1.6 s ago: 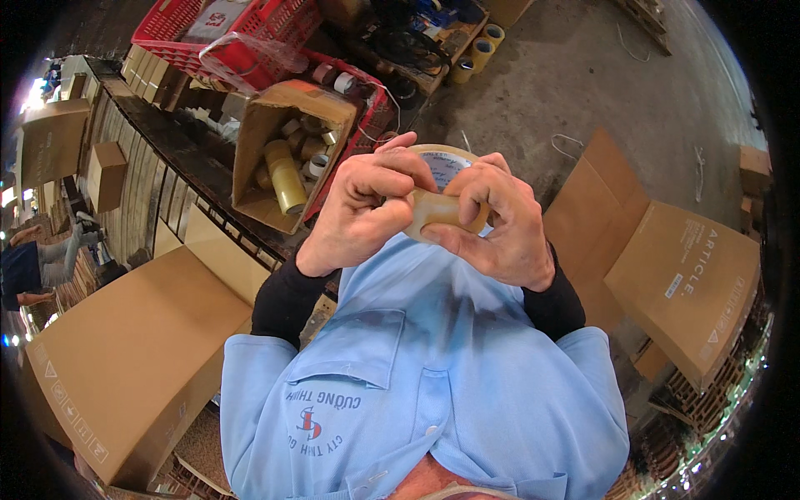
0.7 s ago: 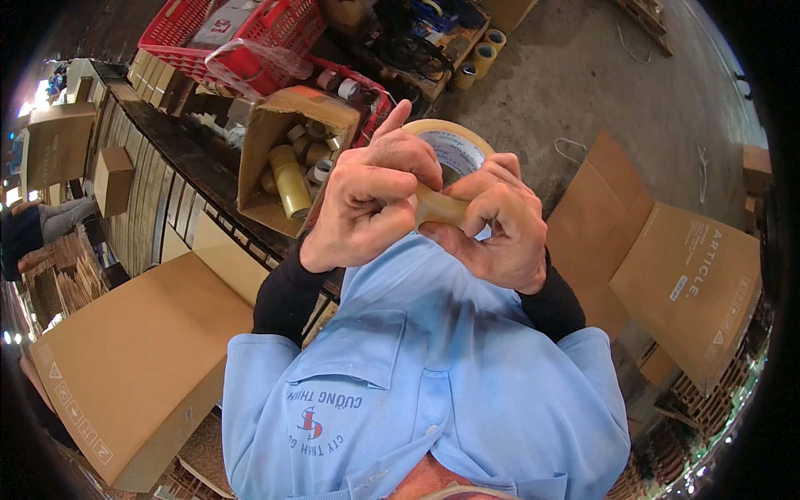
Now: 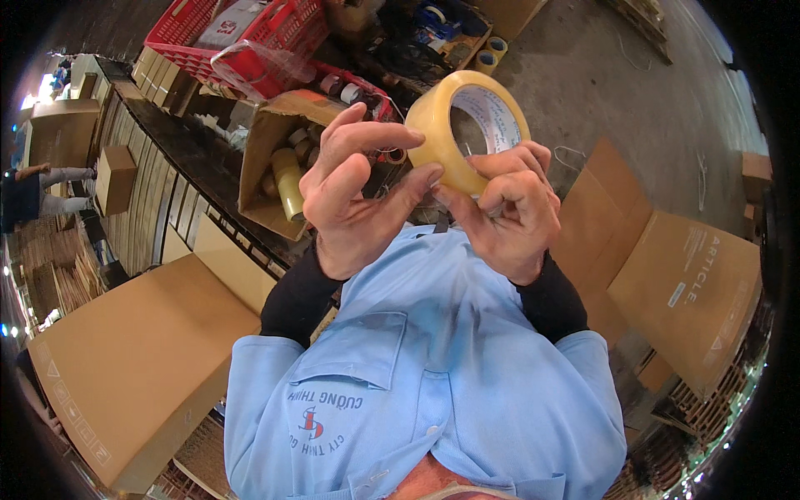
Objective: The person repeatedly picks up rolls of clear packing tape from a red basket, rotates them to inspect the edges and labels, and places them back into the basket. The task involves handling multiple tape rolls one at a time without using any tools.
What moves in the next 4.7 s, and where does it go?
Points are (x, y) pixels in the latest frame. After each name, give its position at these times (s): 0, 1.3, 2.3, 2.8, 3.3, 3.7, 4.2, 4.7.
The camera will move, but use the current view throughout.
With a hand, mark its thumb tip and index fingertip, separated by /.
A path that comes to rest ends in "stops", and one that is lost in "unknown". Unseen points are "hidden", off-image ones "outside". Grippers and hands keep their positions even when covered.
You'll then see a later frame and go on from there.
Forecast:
clear packing tape roll: (468, 131) (442, 90) (491, 98) (479, 92) (478, 81) (467, 83) (339, 118) (258, 257)
left hand: (434, 172)/(397, 170) (369, 107)/(370, 96) (417, 90)/(419, 85) (409, 110)/(411, 88) (410, 126)/(353, 69) (423, 117)/(403, 112) (330, 123)/(311, 122) (199, 263)/(202, 268)
right hand: (438, 191)/(484, 200) (402, 129)/(420, 142) (441, 128)/(450, 145) (441, 137)/(466, 102) (428, 130)/(453, 108) (434, 127)/(448, 106) (369, 131)/(378, 99) (306, 229)/(289, 213)

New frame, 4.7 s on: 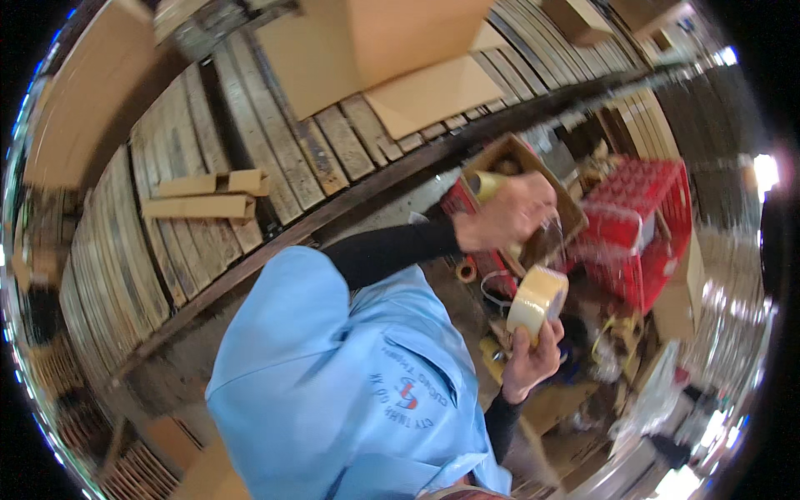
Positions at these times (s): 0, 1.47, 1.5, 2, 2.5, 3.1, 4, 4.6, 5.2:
clear packing tape roll: (538, 304) (514, 233) (514, 223) (509, 160) (521, 157) stops
clear packing tape roll: (515, 251) (515, 251) (515, 251) (515, 251) (513, 249) (511, 238) (574, 253) (587, 299) (573, 319)
left hand: (554, 214)/(546, 208) (497, 228)/(499, 215) (499, 216)/(501, 204) (500, 157)/(499, 143) (504, 257)/(512, 262) (509, 235)/(518, 240) (583, 228)/(597, 229) (619, 279)/(623, 291) (610, 298)/(609, 315)
right hand: (517, 328)/(534, 317) (494, 294)/(487, 285) (491, 293)/(485, 287) (466, 317)/(461, 318) (453, 312)/(447, 316) (437, 309)/(429, 313) (593, 276)/(584, 263) (580, 337)/(591, 316) (595, 355)/(592, 335)

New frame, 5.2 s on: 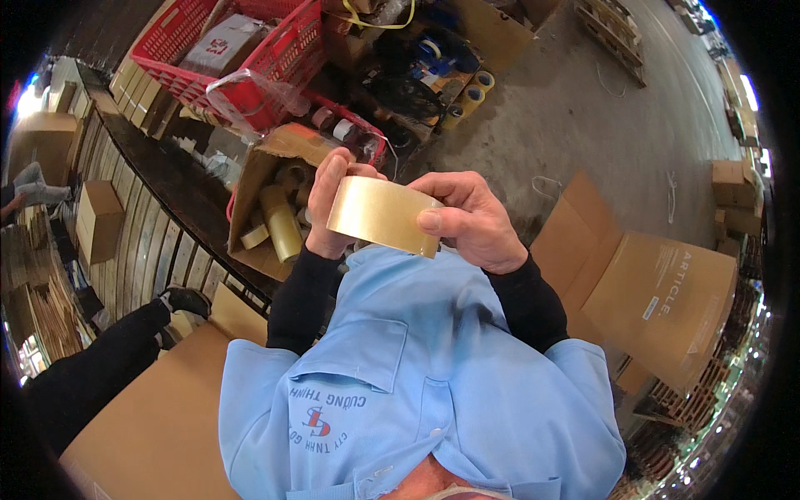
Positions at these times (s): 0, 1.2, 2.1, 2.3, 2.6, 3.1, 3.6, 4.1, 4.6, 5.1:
clear packing tape roll: (385, 216) (442, 210) (451, 241) (445, 243) (449, 247) (432, 264) (435, 255) (439, 265) (440, 272) (438, 273)
left hand: (327, 154)/(351, 142) (437, 183)/(428, 176) (434, 228)/(443, 228) (428, 231)/(442, 228) (429, 232)/(442, 235) (411, 250)/(427, 252) (415, 241)/(434, 240) (423, 257)/(433, 259) (426, 260)/(437, 266) (423, 262)/(433, 268)
right hand: (424, 219)/(395, 204) (455, 197)/(441, 187) (454, 247)/(452, 217) (450, 248)/(451, 219) (448, 251)/(449, 224) (436, 266)/(433, 241) (434, 260)/(430, 236) (438, 270)/(435, 243) (440, 275)/(437, 248) (440, 277)/(436, 252)

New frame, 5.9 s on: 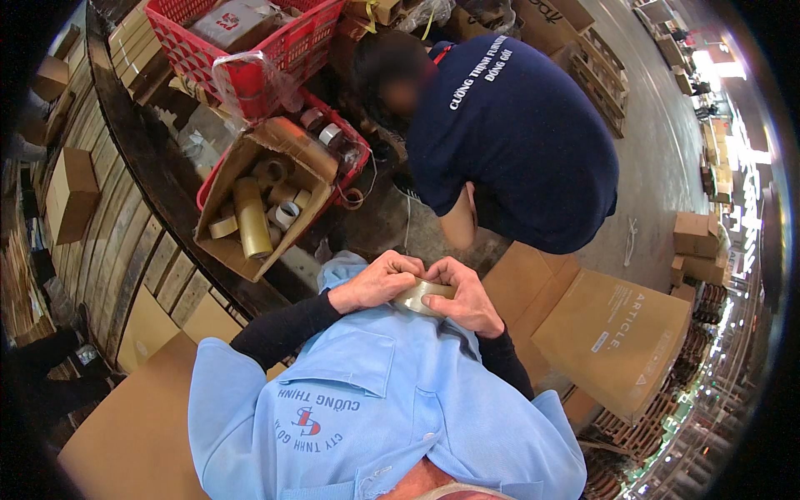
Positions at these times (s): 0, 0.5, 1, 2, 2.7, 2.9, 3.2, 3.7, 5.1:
clear packing tape roll: (424, 296) (419, 290) (419, 274) (404, 235) (401, 220) (397, 211) (397, 200) (393, 199) (387, 192)
left hand: (411, 284)/(408, 294) (409, 278)/(416, 285) (412, 257)/(413, 236) (380, 228)/(378, 227) (374, 219)/(370, 213) (369, 208)/(364, 201) (373, 194)/(376, 185) (375, 198)/(374, 200) (346, 217)/(343, 210)
right hand: (426, 298)/(426, 278) (423, 293)/(424, 274) (417, 281)/(424, 264) (387, 251)/(396, 235) (385, 244)/(394, 232) (382, 236)/(392, 225) (385, 224)/(397, 215) (383, 225)/(395, 213) (396, 213)/(405, 193)

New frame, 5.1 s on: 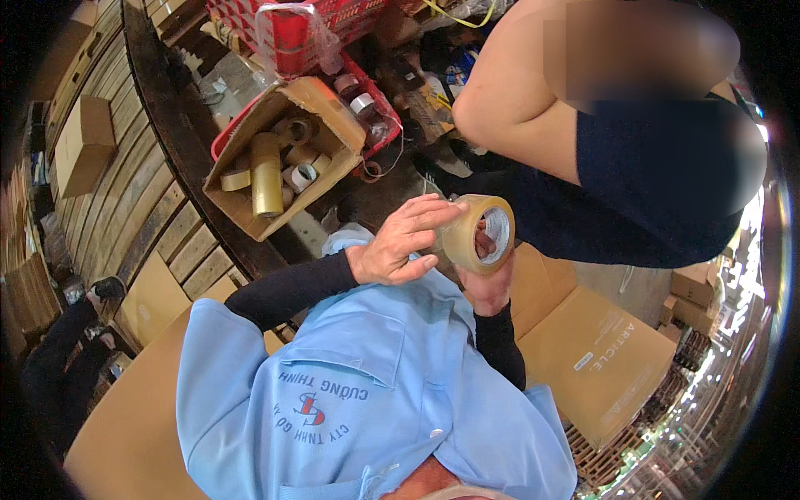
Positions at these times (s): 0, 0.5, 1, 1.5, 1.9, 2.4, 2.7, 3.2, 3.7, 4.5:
clear packing tape roll: (478, 232) (424, 206) (303, 142) (292, 137) stops
clear packing tape roll: hidden hidden hidden hidden (292, 157) (274, 149) (272, 160) (278, 141) (291, 146) (301, 153)
left hand: (436, 254)/(430, 242) (407, 193)/(410, 178) (301, 136)/(286, 153) (312, 170)/(306, 171) (307, 167)/(301, 161) (280, 178)/(270, 153) (242, 204)/(235, 158) (280, 181)/(227, 125) (271, 165)/(250, 131) (260, 129)/(295, 122)
right hand: (470, 245)/(479, 222) (465, 194)/(445, 194) (411, 201)/(405, 203) (417, 225)/(412, 226) (413, 227)/(410, 227) (349, 155)/(348, 147) (300, 135)/(289, 119) (314, 177)/(320, 121) (296, 189)/(318, 168) (327, 195)/(311, 156)

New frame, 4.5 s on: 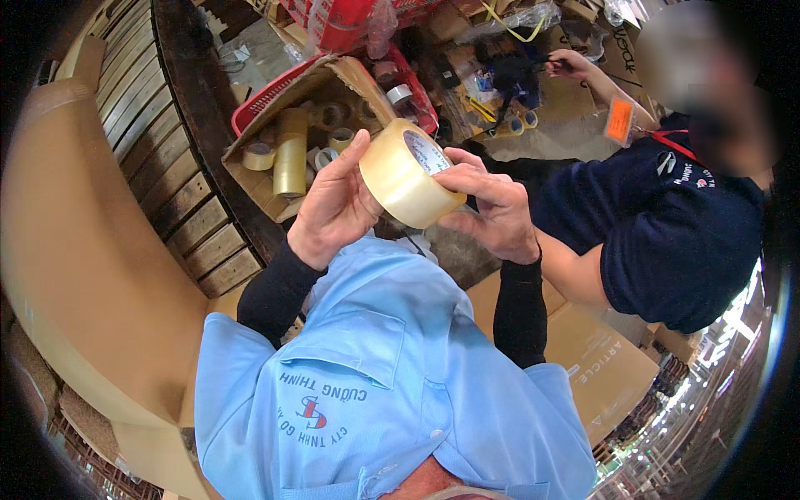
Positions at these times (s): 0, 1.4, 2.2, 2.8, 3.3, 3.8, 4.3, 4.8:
clear packing tape roll: (411, 174) (436, 144) (442, 195) (453, 193) (456, 193) (463, 195) (475, 188) (477, 179)
left hand: (354, 133)/(399, 133) (407, 176)/(415, 148) (424, 211)/(429, 195) (433, 197)/(433, 192) (432, 197)/(435, 198) (434, 196)/(432, 204) (439, 187)/(438, 194) (433, 178)/(435, 183)
right hand: (440, 226)/(431, 183) (446, 178)/(452, 160) (443, 233)/(443, 201) (455, 226)/(453, 198) (458, 226)/(455, 200) (465, 225)/(460, 200) (474, 219)/(470, 191) (473, 215)/(470, 184)

